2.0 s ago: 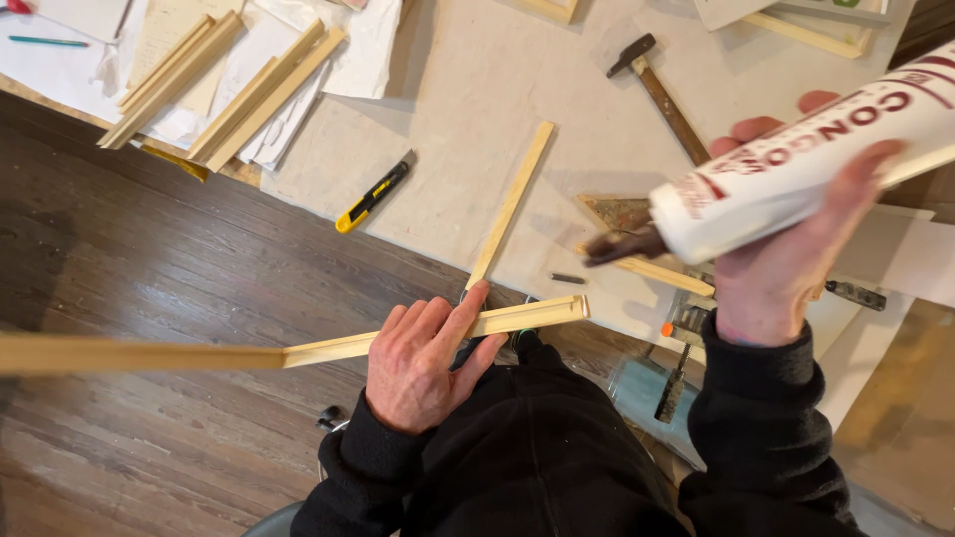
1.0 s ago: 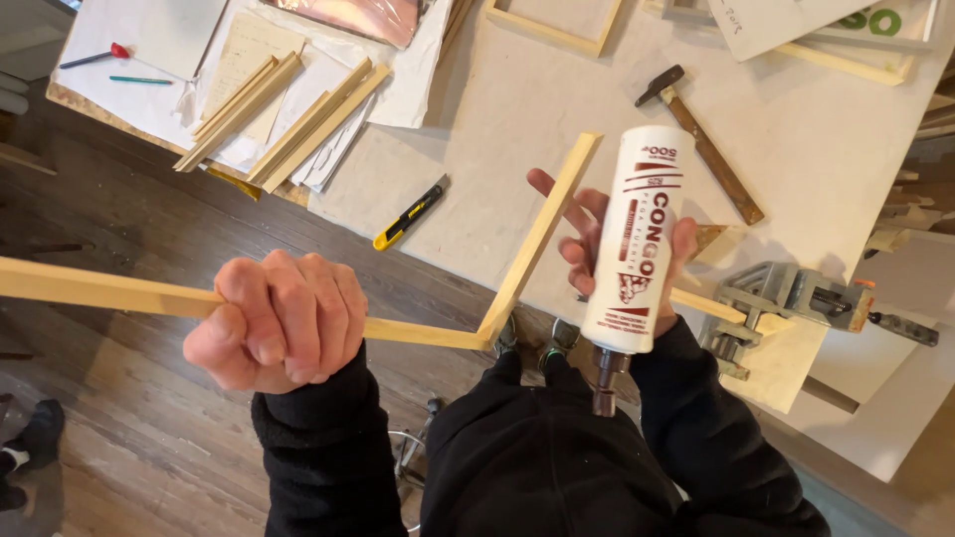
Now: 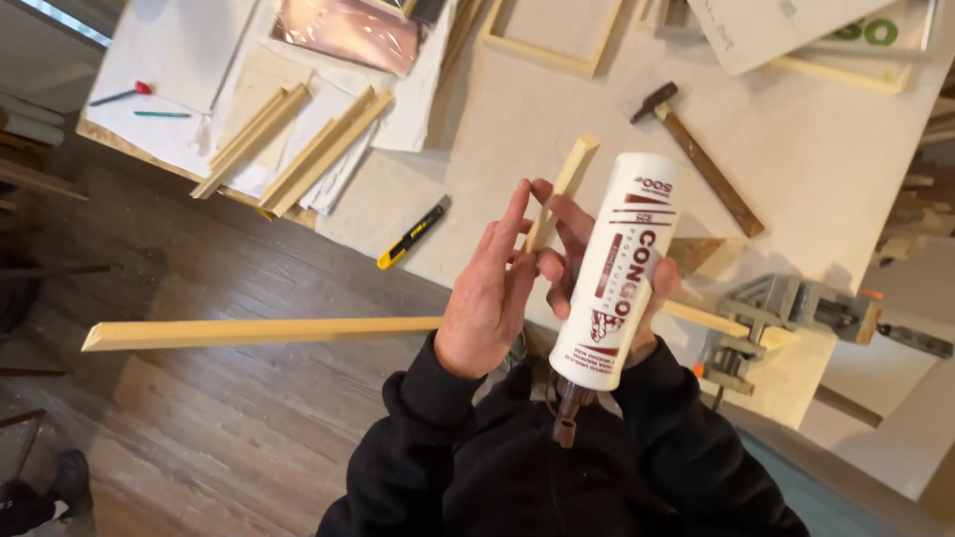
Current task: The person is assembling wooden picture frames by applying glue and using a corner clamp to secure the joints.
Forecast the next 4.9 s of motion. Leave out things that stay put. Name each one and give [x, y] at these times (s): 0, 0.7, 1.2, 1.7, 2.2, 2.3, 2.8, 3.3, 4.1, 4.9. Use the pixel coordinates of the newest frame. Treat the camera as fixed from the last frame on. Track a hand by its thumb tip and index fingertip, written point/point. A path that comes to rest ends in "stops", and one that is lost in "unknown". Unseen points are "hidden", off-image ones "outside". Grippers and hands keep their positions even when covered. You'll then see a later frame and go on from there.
white glue bottle with brown nozzle: [613, 277] [731, 152] [715, 155] [706, 121] [523, 149] [518, 155] [483, 175] stops
L-shaped wooden frame half: [430, 324] [388, 380] [385, 387] [374, 406] [338, 475] [340, 472] [332, 448] [366, 421] [368, 430] [373, 427]
left hand: [527, 271]/[520, 185] [462, 366]/[490, 303] [470, 369]/[495, 311] [460, 385]/[481, 323] [423, 427]/[421, 372] [420, 427]/[420, 373] [425, 414]/[429, 361] [464, 400]/[483, 353] [472, 412]/[493, 364] [471, 407]/[495, 360]
right hand: [685, 269]/[553, 204] [773, 156]/[710, 137] [737, 157]/[680, 145] [721, 113]/[681, 94] [511, 186]/[508, 184] [508, 191]/[509, 187] [546, 312]/[515, 306] [616, 343]/[571, 327] [616, 345]/[573, 336] [636, 365]/[593, 364]

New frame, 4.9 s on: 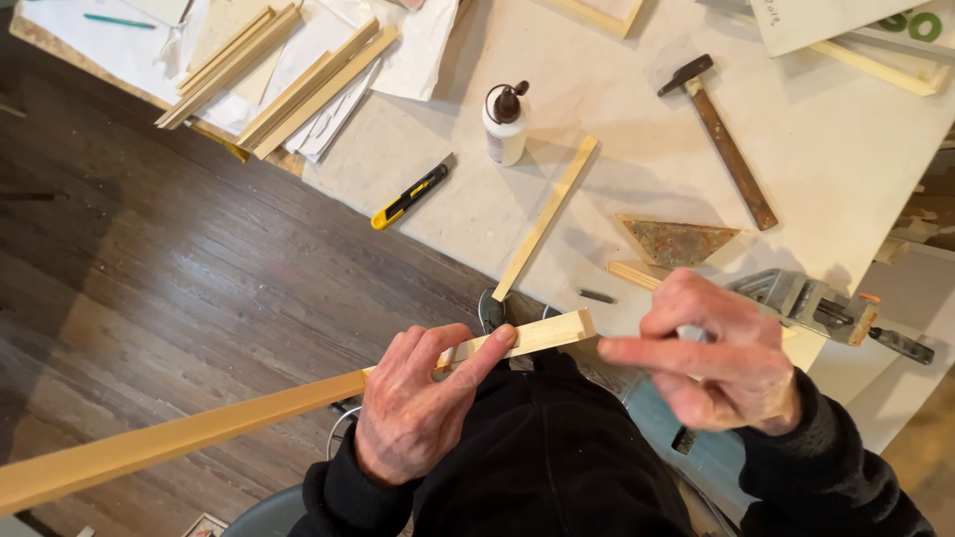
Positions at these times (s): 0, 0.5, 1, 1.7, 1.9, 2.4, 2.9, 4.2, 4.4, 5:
L-shaped wooden frame half: [361, 382] [361, 381] [361, 381] [362, 383] [363, 379] [357, 375] [352, 474] [279, 430] [286, 451] [287, 459]
left hand: [468, 373]/[504, 327] [467, 376]/[508, 328] [473, 377]/[510, 332] [467, 379]/[508, 332] [471, 379]/[509, 331] [471, 375]/[493, 333] [176, 502]/[187, 456] [552, 300]/[548, 252] [560, 300]/[555, 256] [554, 302]/[554, 257]
right hand: [655, 351]/[614, 344] [656, 348]/[617, 331] [645, 344]/[600, 326] [655, 344]/[616, 318] [668, 351]/[628, 329] [709, 262]/[681, 215] [589, 287]/[558, 212] [612, 310]/[640, 288] [584, 281]/[659, 234] [583, 272]/[625, 226]

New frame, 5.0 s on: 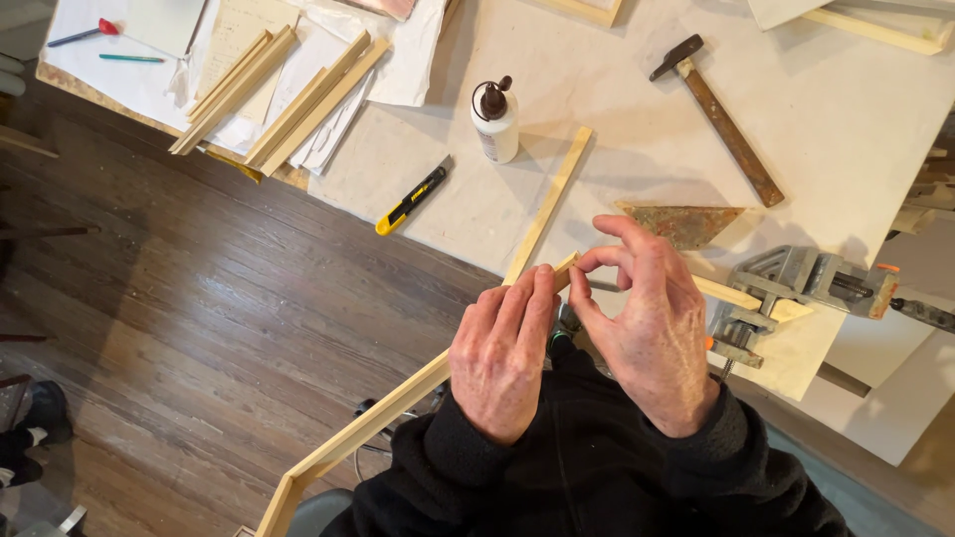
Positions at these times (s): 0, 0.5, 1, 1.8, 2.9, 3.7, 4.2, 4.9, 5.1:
L-shaped wooden frame half: [295, 477] [290, 432] [287, 401] [281, 409] [289, 404] [287, 407] [291, 406] stops
left hand: [548, 306]/[542, 261] [540, 309]/[535, 267] [539, 353]/[536, 305] [542, 380]/[544, 330] [543, 390]/[547, 336] [546, 396]/[551, 339] stops
right hand: [573, 274]/[606, 225] [621, 350]/[668, 278] [622, 330]/[599, 310] [636, 347]/[609, 331] [654, 350]/[617, 336] [654, 379]/[620, 367] [651, 359]/[619, 343] [646, 360]/[626, 341] [654, 357]/[625, 342]

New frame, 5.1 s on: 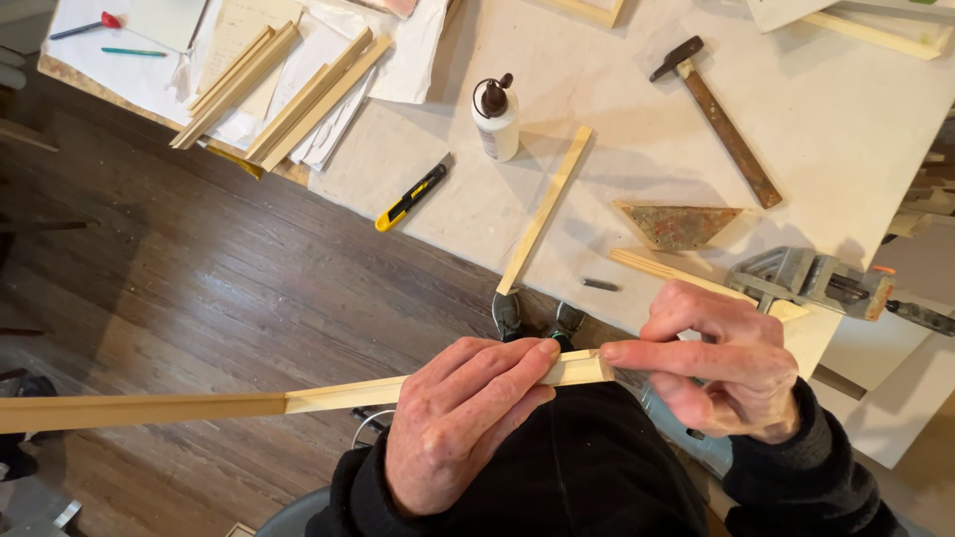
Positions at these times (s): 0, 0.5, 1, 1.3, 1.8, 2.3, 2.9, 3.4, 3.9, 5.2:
L-shaped wooden frame half: [286, 403] [284, 403] [277, 403] [273, 400] [372, 298] [520, 156] [734, 166] hidden hidden [828, 226]
hammer with wooden handle: [724, 124] [724, 124] [724, 124] [724, 124] [724, 124] [724, 124] [724, 124] [778, 138] [696, 152] [570, 101]
left hand: [543, 398]/[545, 341] [542, 399]/[547, 342] [543, 397]/[547, 340] [543, 395]/[548, 337] [608, 417]/[630, 367] [667, 411]/[657, 401] [697, 369]/[688, 364] [759, 165]/[798, 147] [706, 156]/[727, 140] [660, 180]/[675, 130]
right hand: [649, 355]/[619, 341] [675, 371]/[640, 363] [680, 381]/[655, 346] [643, 425]/[634, 384] [704, 317]/[721, 241] [891, 168]/[830, 131] outside unknown

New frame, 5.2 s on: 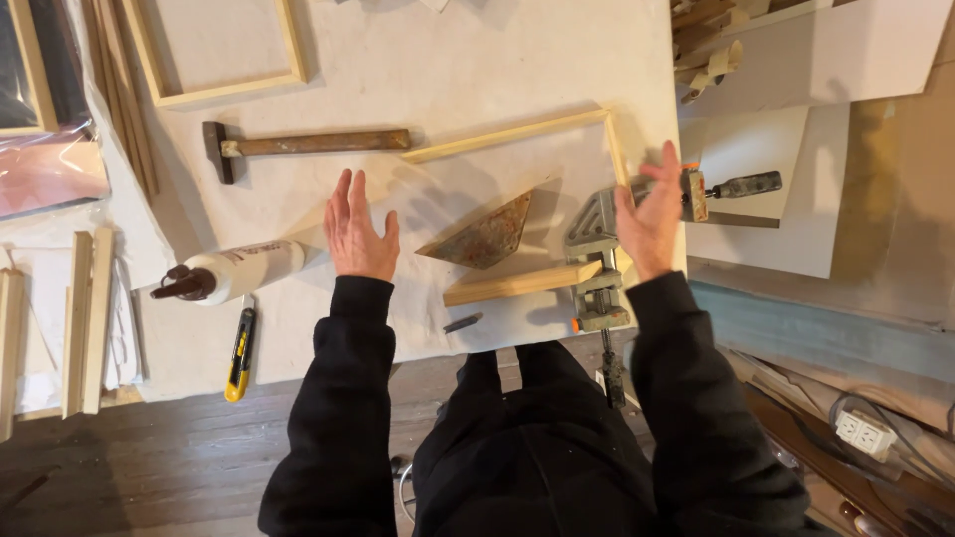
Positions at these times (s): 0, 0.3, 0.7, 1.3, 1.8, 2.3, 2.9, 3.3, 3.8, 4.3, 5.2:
white glue bottle with brown nozzle: [236, 272] [236, 272] [236, 272] [236, 272] [198, 353] [321, 368] [209, 428] [188, 429] [148, 467] [149, 469] [149, 479]
L-shaped wooden frame half: hidden [368, 283] [359, 312] outside outside outside outside outside outside outside [287, 520]
left hand: [390, 217]/[358, 174] [369, 272]/[351, 262] [338, 352]/[319, 323] outside outside outside outside outside outside outside [330, 463]/[297, 456]
right hand: [624, 193]/[676, 148] [679, 265]/[715, 226] [393, 251]/[368, 250] [274, 294]/[205, 337] [179, 372]/[180, 280] [337, 379]/[350, 331] [192, 435]/[209, 332] [170, 450]/[201, 331] [140, 494]/[172, 363] [144, 498]/[179, 365] [150, 492]/[137, 380]

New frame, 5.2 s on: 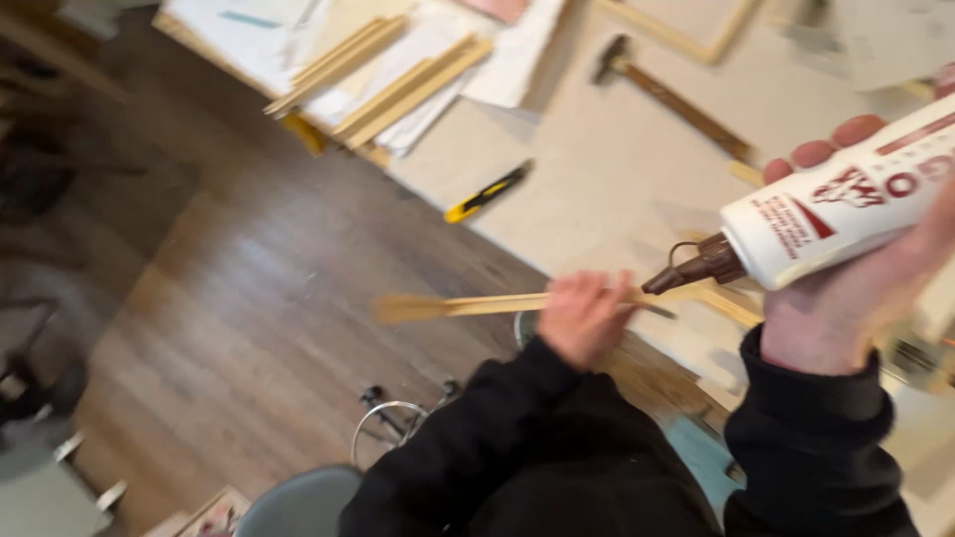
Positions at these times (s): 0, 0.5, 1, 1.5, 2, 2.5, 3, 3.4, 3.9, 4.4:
white glue bottle with brown nozzle: [851, 194] [753, 137] [747, 140] [748, 136] [763, 128] [718, 45] [590, 98] [579, 86] stops
L-shaped wooden frame half: [451, 307] [530, 301] [529, 301] [529, 298] [531, 303] [392, 352] [344, 396] [344, 376] [422, 297] [481, 291]
left hand: [637, 311]/[627, 282] [679, 343]/[681, 321] [683, 346]/[681, 334] [682, 344]/[678, 334] [676, 352]/[669, 351] [560, 322]/[544, 298] [499, 337]/[477, 302] [502, 322]/[482, 283] [594, 318]/[593, 261] [659, 334]/[658, 275]
right hand: outside/[910, 128] [810, 149]/[770, 66] [782, 135]/[754, 70] [781, 136]/[766, 67] [807, 133]/[757, 95] [686, 45]/outside [562, 125]/[543, 105] [542, 155]/[526, 146] [743, 329]/[715, 295] [819, 385]/[800, 349]

